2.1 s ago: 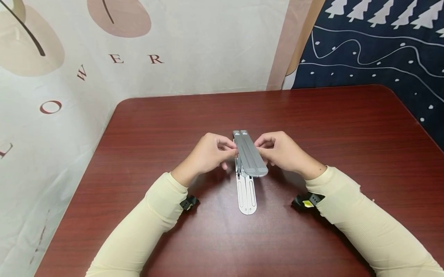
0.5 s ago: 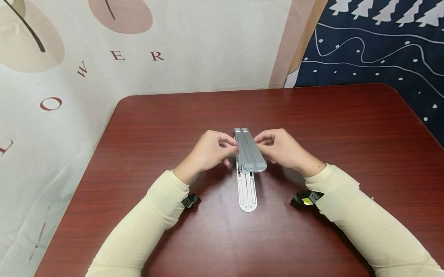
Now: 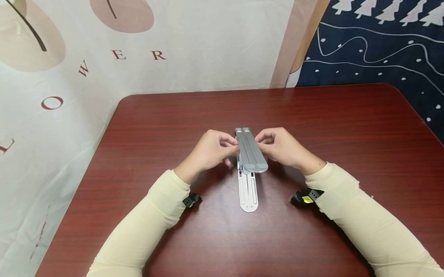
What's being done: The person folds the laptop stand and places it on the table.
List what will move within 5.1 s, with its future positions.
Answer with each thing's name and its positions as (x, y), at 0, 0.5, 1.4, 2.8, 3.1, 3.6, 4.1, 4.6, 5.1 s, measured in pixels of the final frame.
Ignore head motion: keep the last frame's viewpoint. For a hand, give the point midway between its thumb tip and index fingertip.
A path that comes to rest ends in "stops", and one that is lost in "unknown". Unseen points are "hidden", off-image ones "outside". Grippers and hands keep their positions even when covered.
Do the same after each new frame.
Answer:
silver folding laptop stand: (250, 166) (250, 168) (251, 171) (251, 172) (251, 173) (252, 175) stops
left hand: (234, 149) (234, 150) (234, 152) (233, 151) (233, 151) (234, 153) (234, 156) stops
right hand: (248, 147) (249, 148) (249, 150) (249, 150) (250, 150) (250, 152) (250, 155) stops

